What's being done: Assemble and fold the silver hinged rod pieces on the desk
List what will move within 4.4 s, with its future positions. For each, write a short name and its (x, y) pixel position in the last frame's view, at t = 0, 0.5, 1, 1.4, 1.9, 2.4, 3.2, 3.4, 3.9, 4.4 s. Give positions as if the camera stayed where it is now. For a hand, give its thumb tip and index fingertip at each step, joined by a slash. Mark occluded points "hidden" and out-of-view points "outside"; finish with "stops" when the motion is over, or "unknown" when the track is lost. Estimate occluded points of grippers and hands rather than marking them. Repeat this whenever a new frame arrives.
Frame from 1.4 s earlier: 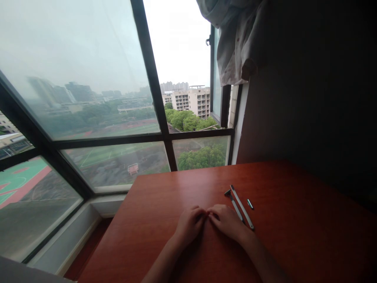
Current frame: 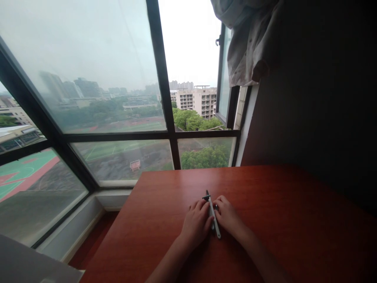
silver and black razor handle: (209, 211) (203, 198) (202, 205) stops
pale grey toothbrush: (213, 215) (208, 211) stops
small teal-striped razor cartridge: (206, 197) (202, 193) (199, 194) (197, 193) stops
left hand: (211, 219)/(213, 205) (204, 211)/(208, 199) (205, 213)/(206, 201) (203, 211)/(204, 200) stops
right hand: (217, 209)/(212, 209) (210, 209)/(206, 208) (214, 211)/(209, 208) (209, 211)/(203, 206) (209, 212)/(204, 208) (215, 211)/(211, 204) (216, 217)/(209, 203) (217, 217)/(207, 205) (215, 229)/(207, 212) (217, 216)/(210, 202)

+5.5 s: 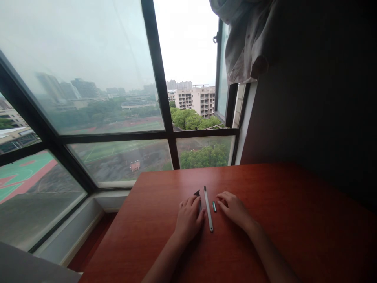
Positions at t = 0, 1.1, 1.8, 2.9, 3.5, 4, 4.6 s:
left hand: (202, 209)/(203, 199) (193, 204)/(193, 209) stops
right hand: (220, 201)/(216, 200) (223, 199)/(224, 204) stops

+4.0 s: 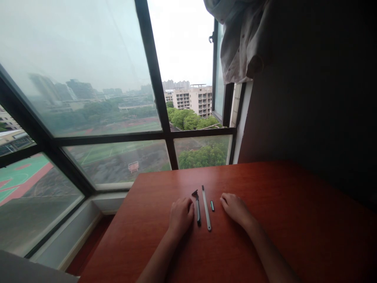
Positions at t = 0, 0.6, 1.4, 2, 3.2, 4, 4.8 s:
silver and black razor handle: (198, 210) (197, 210) (197, 201) (195, 197) (196, 205) stops
small teal-striped razor cartridge: (194, 192) (193, 192) (196, 190) (198, 186) (204, 200) (203, 203) (208, 202)
left hand: (192, 204)/(192, 209) (192, 204)/(192, 208) (198, 201)/(196, 202) (196, 199)/(194, 203) (197, 204)/(200, 213) (196, 202)/(196, 220) (195, 203)/(192, 220)
right hand: (222, 198)/(223, 204) (221, 199)/(222, 204) (220, 199)/(221, 204) (221, 199)/(221, 204) (206, 207)/(203, 197) (205, 213)/(201, 200) (208, 211)/(204, 197)

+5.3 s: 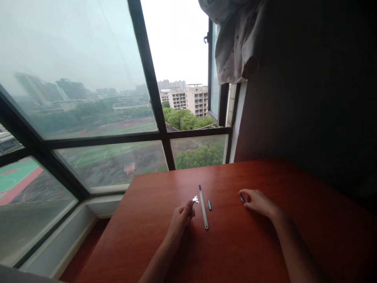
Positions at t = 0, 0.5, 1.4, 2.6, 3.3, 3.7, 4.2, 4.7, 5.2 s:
pale grey toothbrush: (204, 208) (204, 208) (202, 206) (215, 200) (215, 201) (215, 201) (214, 203) stops
small teal-striped razor cartridge: (242, 199) (249, 202) stops
left hand: (191, 201)/(194, 217) (192, 201)/(195, 215) (192, 201)/(194, 210) (194, 204)/(197, 202) (193, 205)/(196, 202) stops
right hand: (248, 205)/(239, 197) (255, 207)/(244, 198) (205, 212)/(201, 202) (216, 200)/(211, 200) (216, 202)/(211, 203) (216, 201)/(212, 202) (215, 203)/(212, 205) (216, 202)/(212, 203) (214, 203)/(211, 207)

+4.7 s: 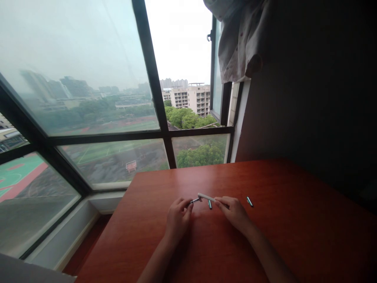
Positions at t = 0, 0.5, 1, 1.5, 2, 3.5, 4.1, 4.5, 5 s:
right hand: (216, 201)/(212, 202) (214, 202)/(211, 206) (214, 202)/(210, 204) (214, 202)/(210, 202) (214, 202)/(210, 203) (210, 204)/(206, 207) (211, 201)/(204, 204) (211, 202)/(206, 208) (212, 201)/(207, 208)

